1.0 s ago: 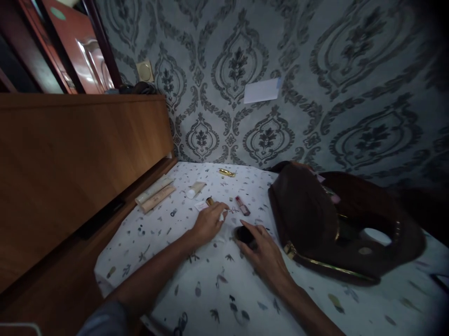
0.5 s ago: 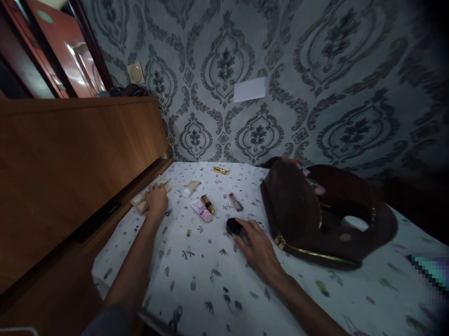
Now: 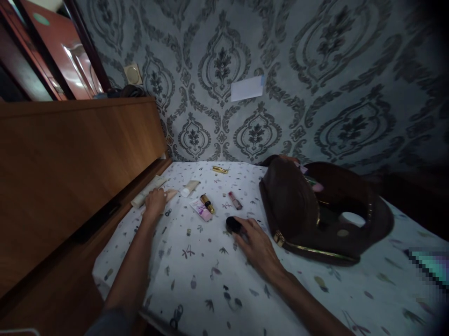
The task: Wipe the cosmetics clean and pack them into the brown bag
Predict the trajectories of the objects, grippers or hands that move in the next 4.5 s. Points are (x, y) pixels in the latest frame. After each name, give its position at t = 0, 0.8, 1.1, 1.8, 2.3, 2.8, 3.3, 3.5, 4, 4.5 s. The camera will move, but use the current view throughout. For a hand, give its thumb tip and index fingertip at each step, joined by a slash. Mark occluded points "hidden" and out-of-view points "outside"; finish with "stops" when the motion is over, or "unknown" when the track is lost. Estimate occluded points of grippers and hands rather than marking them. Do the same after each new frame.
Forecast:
peach cosmetic tube: (159, 200) (178, 227) stops
long pale cosmetic tube: (148, 190) (155, 191) (168, 193) (169, 197) stops
cream tube with white cap: (190, 188) (190, 188) (190, 188) (190, 188) (190, 188) (212, 186) (255, 216) (257, 222) (241, 236) (240, 232)
left hand: (166, 194)/(164, 195) (152, 194)/(150, 191) (164, 194)/(160, 193) (200, 192)/(199, 188) (203, 195)/(208, 193) (212, 188)/(212, 187) (254, 244)/(256, 230) (265, 244)/(267, 225) (258, 202)/(243, 201) (261, 198)/(240, 199)
right hand: (237, 232)/(232, 218) (236, 233)/(232, 218) (236, 233)/(232, 219) (239, 235)/(232, 219) (239, 235)/(232, 219) (239, 231)/(237, 218) (278, 216)/(253, 206) (277, 221)/(253, 213) (268, 224)/(238, 223) (265, 247)/(239, 224)

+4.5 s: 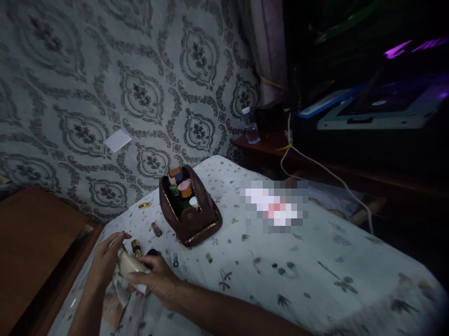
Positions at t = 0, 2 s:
cream tube with white cap: (133, 270) (129, 288)
white wipe: (121, 283) (107, 255)
left hand: (127, 233)/(129, 239) (109, 252)/(115, 249)
right hand: (120, 280)/(127, 265) (118, 287)/(118, 281)

